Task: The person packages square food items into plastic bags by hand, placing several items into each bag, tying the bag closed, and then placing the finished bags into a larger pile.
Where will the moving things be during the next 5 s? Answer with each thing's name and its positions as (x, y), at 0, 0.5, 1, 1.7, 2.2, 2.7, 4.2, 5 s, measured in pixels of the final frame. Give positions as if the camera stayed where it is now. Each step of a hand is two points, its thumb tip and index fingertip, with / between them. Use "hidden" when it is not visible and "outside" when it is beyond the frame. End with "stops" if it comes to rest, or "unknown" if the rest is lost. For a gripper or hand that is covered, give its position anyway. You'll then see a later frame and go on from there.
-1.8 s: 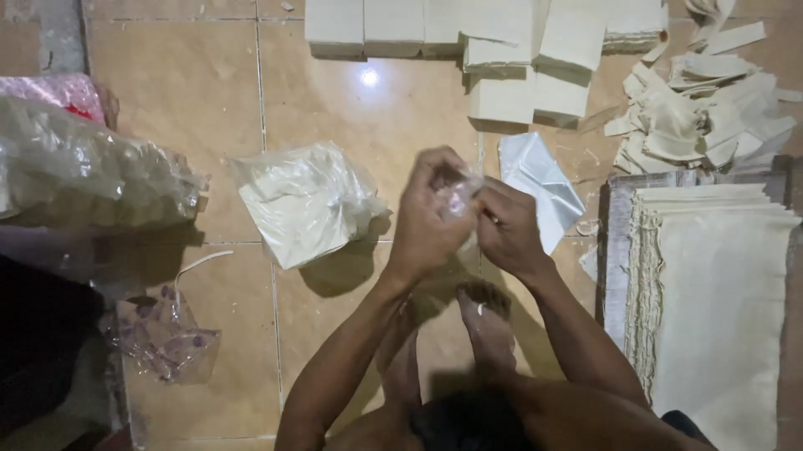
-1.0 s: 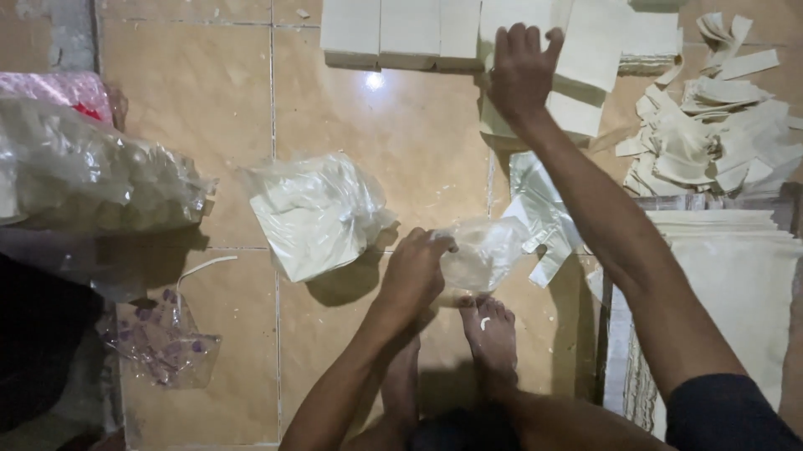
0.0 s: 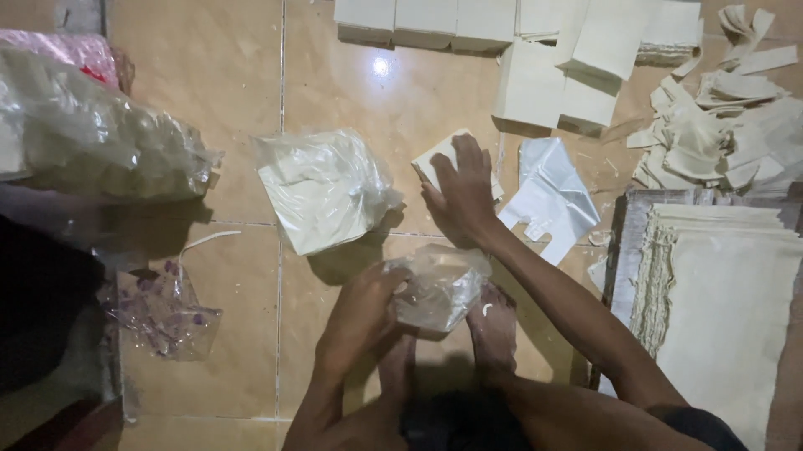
clear plastic bag: (439, 288) (430, 272) (422, 278) (433, 250) (490, 184) (508, 192) (367, 213) (353, 226)
stack of square dough wrappers: (454, 170) (463, 177) (454, 170) (447, 175) (639, 194) (523, 207) (328, 263) (349, 282)
left hand: (392, 294)/(413, 276) (396, 284)/(420, 267) (385, 291)/(413, 276) (384, 264)/(407, 227) (427, 192)/(466, 150) (582, 267)/(623, 229) (438, 105)/(436, 104) (401, 160)/(435, 110)
right hand: (427, 184)/(433, 164) (406, 192)/(423, 151) (424, 195)/(457, 138) (464, 181)/(472, 161) (592, 199)/(641, 169) (498, 218)/(510, 194) (397, 194)/(396, 199) (411, 168)/(407, 156)

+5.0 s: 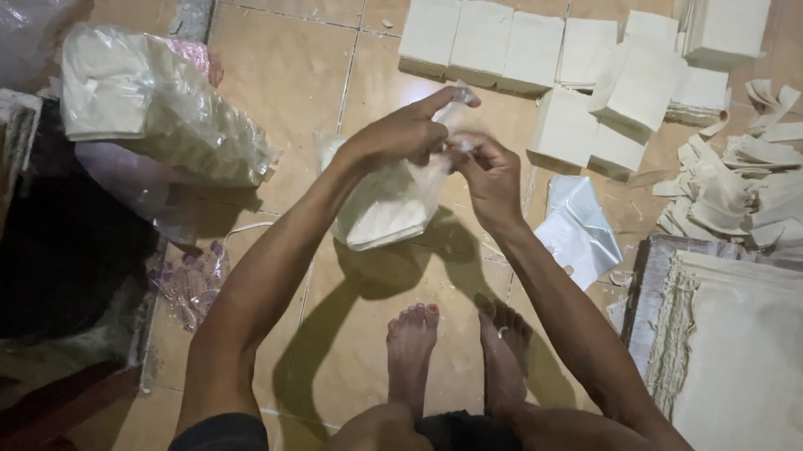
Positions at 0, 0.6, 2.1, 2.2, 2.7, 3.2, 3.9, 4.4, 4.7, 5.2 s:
clear plastic bag: (391, 194) (386, 193) (357, 184) (355, 182) (338, 210) (336, 187) (349, 196) (350, 176) (358, 174) (263, 122)
stack of square dough wrappers: (386, 207) (381, 205) (353, 195) (349, 194) (332, 222) (330, 197) (343, 204) (346, 181) (354, 178) (259, 126)
tied bag of dough wrappers: hidden hidden hidden hidden hidden hidden hidden hidden (369, 203) (302, 144)
left hand: (441, 138)/(476, 104) (426, 144)/(419, 121) (339, 162)/(334, 163) (346, 153)/(342, 154) (369, 158)/(381, 151) (369, 158)/(378, 119) (381, 166)/(380, 163) (344, 164)/(299, 125) (352, 175)/(309, 148) (237, 130)/(239, 139)
right hand: (449, 150)/(447, 141) (442, 140)/(442, 143) (400, 187)/(401, 187) (402, 180)/(403, 188) (392, 172)/(390, 167) (389, 154)/(396, 147) (398, 166)/(405, 165) (373, 214)/(391, 168) (407, 177)/(419, 169) (303, 173)/(311, 165)

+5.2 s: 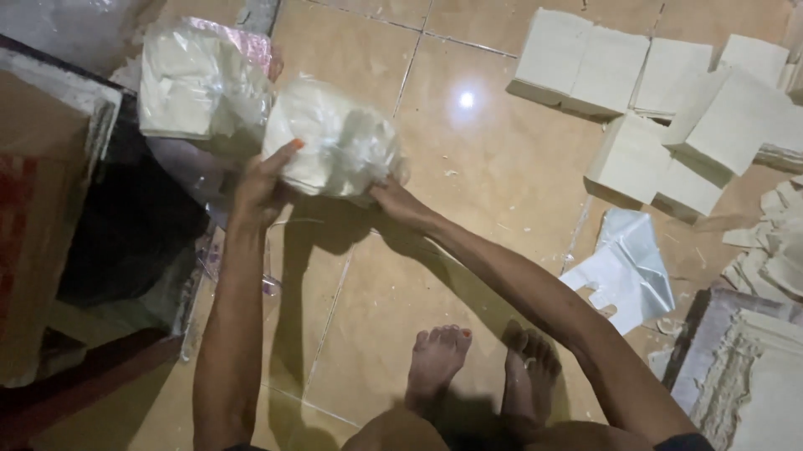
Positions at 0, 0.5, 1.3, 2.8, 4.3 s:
clear plastic bag: (324, 138) (288, 124) stops
stack of square dough wrappers: (320, 142) (282, 128) stops
tied bag of dough wrappers: (358, 160) (324, 139) stops
bundle of flat white plastic bags: (625, 267) (625, 267) (606, 271) (528, 251) (521, 243)
clear plastic bag: hidden hidden hidden (591, 269) (534, 268)
left hand: (298, 145)/(298, 150) (265, 188)/(250, 191) (523, 264)/(526, 259) (527, 245)/(509, 238) (473, 262)/(506, 263)
right hand: (356, 190)/(363, 179) (437, 252)/(439, 214) (625, 272)/(640, 270) (648, 269)/(645, 270) (641, 180)/(660, 185)

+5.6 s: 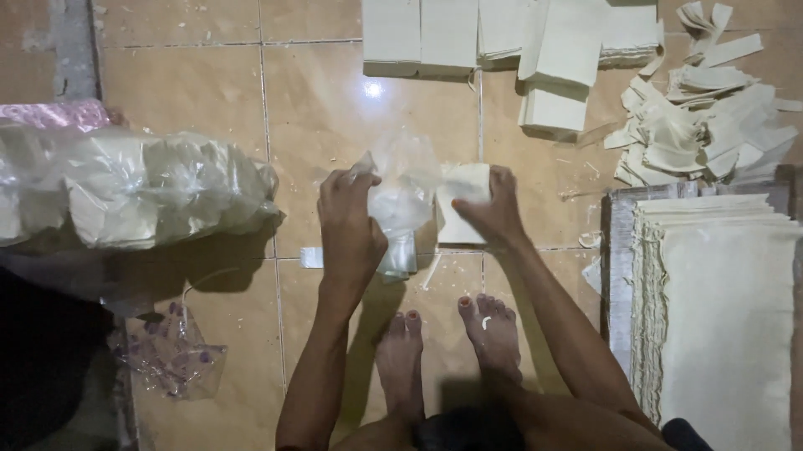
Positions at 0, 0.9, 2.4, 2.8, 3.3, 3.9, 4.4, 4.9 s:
clear plastic bag: (401, 182) (451, 226) (458, 247) (437, 253) (447, 254) (438, 262) (437, 260) (441, 254)
stack of square dough wrappers: (463, 203) (470, 221) (454, 247) (434, 260) (437, 263) (433, 272) (435, 268) (439, 259)
left hand: (360, 223)/(381, 180) (545, 264)/(569, 238) (487, 196)/(485, 199) (454, 183)/(446, 191) (468, 209)/(465, 169) (463, 220)/(472, 196) (452, 207)/(445, 203) (425, 198)/(421, 214)
right hand: (453, 209)/(475, 178) (474, 224)/(486, 202) (453, 232)/(441, 216) (452, 235)/(448, 231) (518, 220)/(512, 234) (464, 219)/(465, 223) (463, 214)/(459, 221) (472, 234)/(473, 238)

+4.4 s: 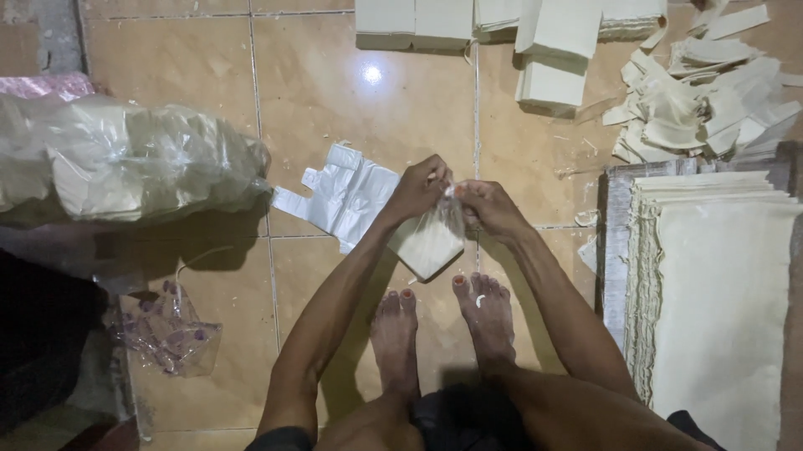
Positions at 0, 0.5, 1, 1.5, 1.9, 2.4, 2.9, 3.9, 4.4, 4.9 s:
bundle of flat white plastic bags: (345, 194) (345, 194) (345, 194) (345, 194) (345, 194) (295, 233) (316, 184) (299, 159) (312, 147) (312, 147)
clear plastic bag: (430, 234) (434, 229) (430, 224) (430, 222) (421, 235) (400, 246) (432, 172) (436, 179) stops
stack of square dough wrappers: (428, 242) (432, 234) (429, 231) (427, 227) (420, 238) (401, 251) (432, 176) (435, 183) stops
clear plastic bag: hidden hidden hidden hidden hidden hidden hidden (319, 173) (317, 143) (381, 193)
left hand: (446, 182)/(439, 179) (418, 174)/(415, 191) (434, 191)/(439, 188) (439, 194)/(437, 169) (446, 206)/(444, 197) (345, 175)/(331, 152) (304, 167)/(303, 174) (310, 176)/(307, 185) (307, 160)/(316, 153) (374, 172)/(368, 174)
right hand: (457, 190)/(453, 197) (466, 209)/(467, 214) (451, 199)/(454, 182) (453, 190)/(454, 189) (449, 197)/(449, 201) (380, 267)/(366, 229) (439, 180)/(444, 151) (324, 160)/(330, 160) (327, 147)/(342, 149) (393, 160)/(394, 144)

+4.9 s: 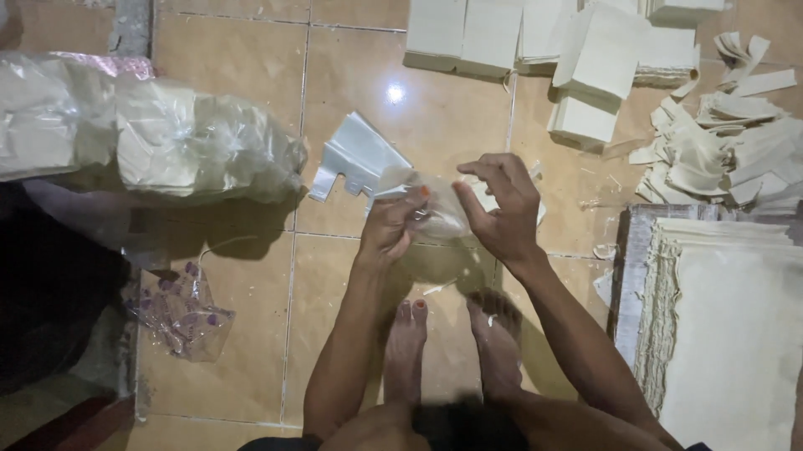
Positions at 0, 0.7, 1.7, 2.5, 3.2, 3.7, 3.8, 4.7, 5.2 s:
clear plastic bag: (429, 209) (445, 213) (449, 233) (420, 190) (468, 161) (514, 191) (499, 206) (478, 221) (483, 252)
stack of square dough wrappers: (491, 35) (491, 35) (491, 35) (502, 149) (526, 182) (544, 227) (524, 211) (475, 220) (484, 260)
left hand: (425, 189)/(418, 190) (447, 200)/(430, 199) (398, 210)/(414, 206) (375, 202)/(407, 175) (418, 173)/(456, 142) (560, 209)/(600, 173) (593, 266)/(618, 240) (563, 185)/(581, 171) (535, 180)/(537, 172)
right hand: (452, 180)/(456, 166) (469, 209)/(472, 210) (466, 209)/(452, 189) (492, 137)/(504, 101) (505, 190)/(527, 172) (532, 215)/(558, 192) (543, 202)/(557, 179) (488, 236)/(501, 200) (512, 248)/(505, 215)

